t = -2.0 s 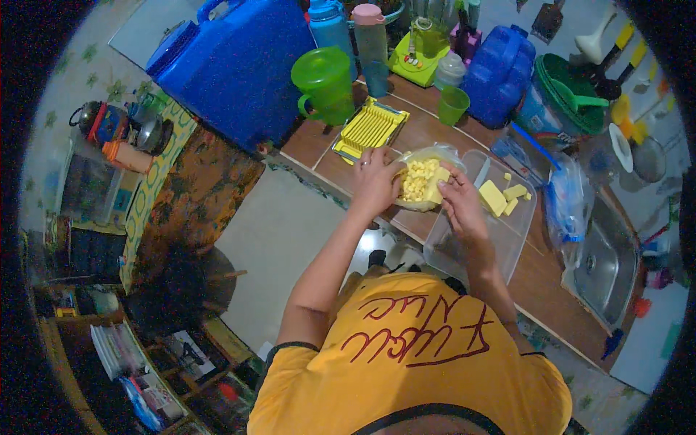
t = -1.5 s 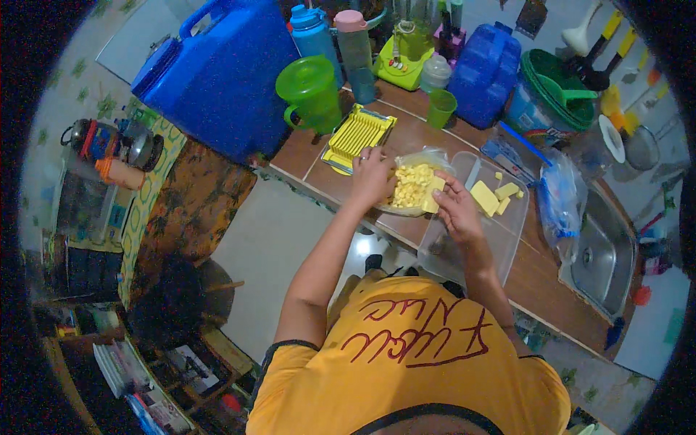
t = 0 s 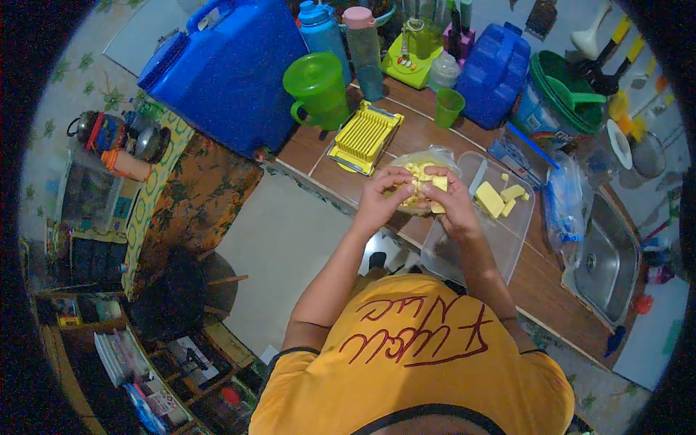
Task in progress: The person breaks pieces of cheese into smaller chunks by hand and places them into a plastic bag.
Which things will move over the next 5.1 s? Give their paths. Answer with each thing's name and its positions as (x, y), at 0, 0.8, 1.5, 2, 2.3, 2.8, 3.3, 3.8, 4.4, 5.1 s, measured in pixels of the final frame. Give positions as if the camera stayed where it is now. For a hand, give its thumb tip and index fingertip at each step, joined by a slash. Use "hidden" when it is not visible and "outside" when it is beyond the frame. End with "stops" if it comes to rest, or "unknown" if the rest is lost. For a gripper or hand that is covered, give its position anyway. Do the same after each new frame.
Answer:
pale yellow cheese slab: (438, 194) (439, 194) (444, 193) (448, 196) (459, 198) (471, 214) (487, 215) (438, 197) (431, 191) (432, 197)
left hand: (414, 187)/(414, 178) (397, 179)/(399, 170) (399, 178)/(401, 170) (394, 180)/(399, 173) (396, 173)/(393, 168) (402, 183)/(400, 176) (412, 189)/(412, 181) (434, 211)/(431, 195) (417, 202)/(419, 199) (408, 193)/(417, 202)
right hand: (428, 182)/(428, 167) (426, 186)/(429, 167) (432, 186)/(435, 168) (435, 189)/(440, 170) (447, 190)/(451, 172) (461, 211)/(464, 201) (477, 214)/(479, 199) (444, 198)/(443, 172) (435, 189)/(439, 164) (423, 189)/(420, 182)

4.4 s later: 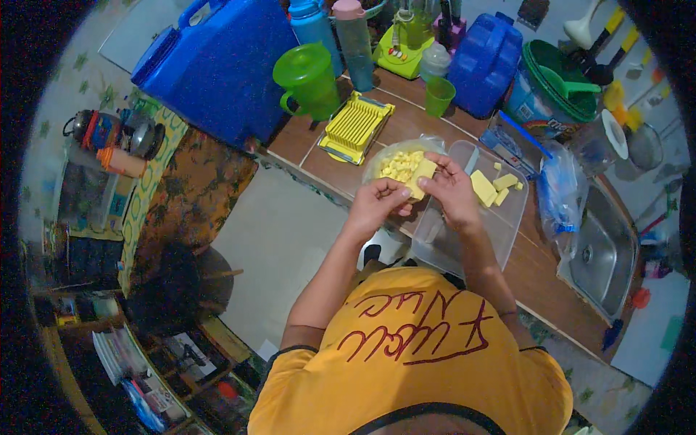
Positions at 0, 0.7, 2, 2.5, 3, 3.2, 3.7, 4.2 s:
pale yellow cheese slab: (421, 178) (421, 184) (430, 183) (430, 171) (429, 165) (415, 174) (408, 177) (412, 181)
left hand: (407, 189)/(408, 187) (397, 180)/(407, 189) (394, 184)/(398, 174) (394, 184)/(394, 178) (395, 176)/(387, 165) (393, 175)/(386, 167) (402, 182)/(401, 171) (403, 185)/(404, 173)
right hand: (424, 176)/(429, 152) (412, 177)/(410, 169) (420, 169)/(417, 160) (418, 164)/(418, 156) (421, 162)/(417, 150) (427, 164)/(417, 147) (414, 178)/(414, 150) (417, 187)/(417, 153)

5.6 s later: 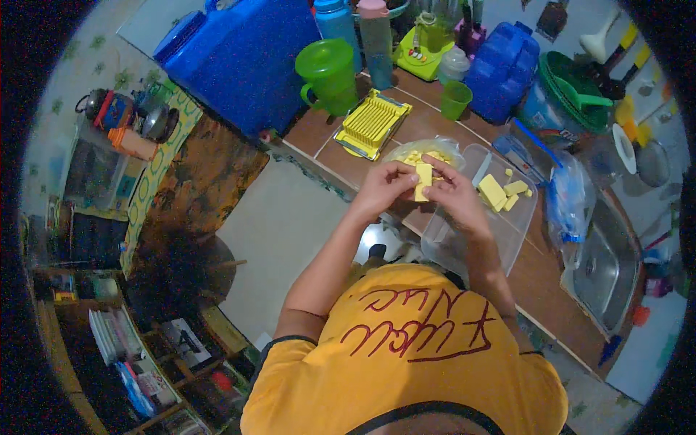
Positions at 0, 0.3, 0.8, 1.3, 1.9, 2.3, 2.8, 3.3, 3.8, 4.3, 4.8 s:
pale yellow cheese slab: (423, 182) (416, 186) (413, 192) (411, 194) (418, 182) (435, 178) (432, 175) (423, 175) (439, 165) stops
left hand: (418, 176)/(417, 171) (414, 177)/(413, 174) (407, 178)/(408, 180) (405, 173)/(408, 179) (405, 162)/(412, 168) (411, 159)/(423, 163) (416, 162)/(418, 158) (417, 164)/(420, 163) (408, 160)/(420, 161) (417, 173)/(418, 171) (410, 169)/(412, 167)
right hand: (429, 188)/(427, 157) (424, 184)/(420, 159) (420, 183)/(415, 165) (419, 188)/(414, 167) (428, 177)/(425, 158) (445, 170)/(439, 151) (435, 174)/(438, 154) (429, 172)/(432, 152) (435, 167)/(437, 148) (430, 172)/(431, 157) (434, 166)/(435, 154)

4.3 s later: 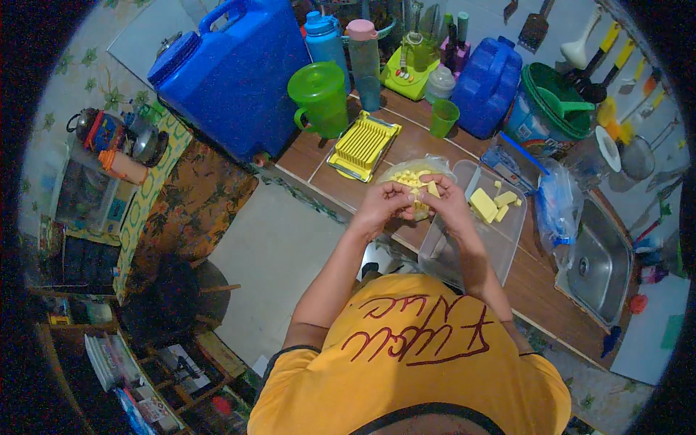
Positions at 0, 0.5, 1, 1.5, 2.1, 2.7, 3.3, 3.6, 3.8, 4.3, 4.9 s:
pale yellow cheese slab: (433, 189) (435, 185) (425, 192) (433, 185) (438, 194) (446, 176) (427, 188) (434, 186) (433, 184) (439, 178) (434, 183)
left hand: (410, 192)/(411, 190) (404, 188)/(405, 187) (404, 187)/(402, 187) (399, 189)/(401, 182) (412, 195)/(412, 191) (403, 184)/(404, 181) (399, 195)/(397, 186) (408, 187)/(407, 181) (404, 186)/(405, 180) (397, 188)/(396, 182) (408, 185)/(411, 181)
right hand: (423, 190)/(424, 175) (426, 184)/(426, 173) (415, 193)/(414, 180) (424, 183)/(427, 170) (425, 197)/(424, 183) (433, 173)/(432, 165) (414, 191)/(413, 181) (420, 189)/(420, 176) (423, 185)/(421, 175) (426, 177)/(429, 166) (423, 189)/(423, 173)

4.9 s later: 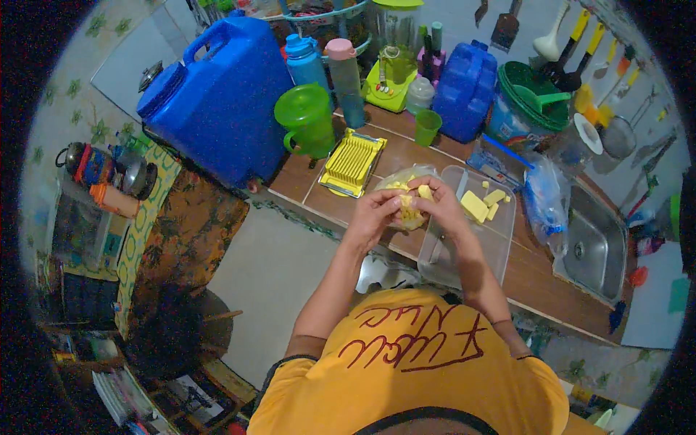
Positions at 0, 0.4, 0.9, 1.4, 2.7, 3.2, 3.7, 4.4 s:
pale yellow cheese slab: (425, 191) (428, 191) (436, 191) (442, 225) (446, 249) (447, 246) (428, 240) (405, 239)
left hand: (400, 197)/(403, 192) (392, 192)/(396, 188) (393, 194)/(392, 187) (437, 216)/(436, 211) (443, 236)/(441, 231) (443, 227)/(444, 227) (424, 221)/(427, 221) (401, 220)/(407, 222)
right hand: (415, 199)/(413, 184) (419, 189)/(421, 179) (441, 186)/(437, 169) (444, 226)/(444, 199) (452, 238)/(443, 225) (455, 233)/(445, 221) (436, 223)/(429, 217) (466, 247)/(469, 231)

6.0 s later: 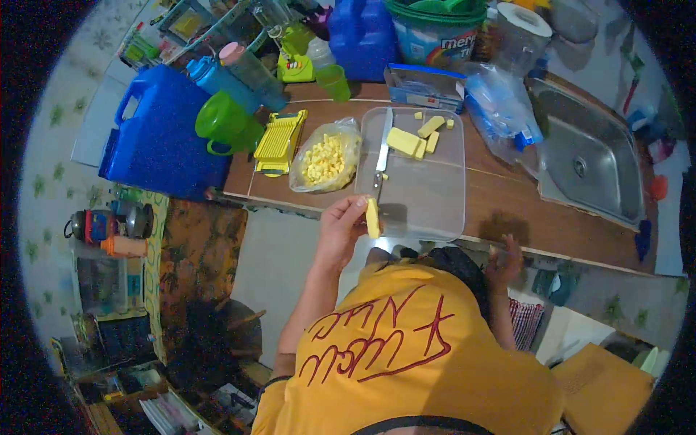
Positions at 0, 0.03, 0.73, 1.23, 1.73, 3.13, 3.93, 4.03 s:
pale yellow cheese slab: (372, 217) (373, 217) (374, 218) (354, 212) (349, 214) (290, 277) (280, 276) (281, 275)
left hand: (363, 198)/(373, 199) (364, 197)/(374, 198) (360, 201)/(371, 201) (344, 193)/(355, 194) (339, 195)/(350, 195) (274, 263)/(287, 257) (264, 264)/(277, 257) (265, 262)/(278, 255)
right hand: (498, 247)/(510, 236) (498, 246)/(510, 236) (482, 271)/(483, 264) (478, 279)/(479, 273) unknown

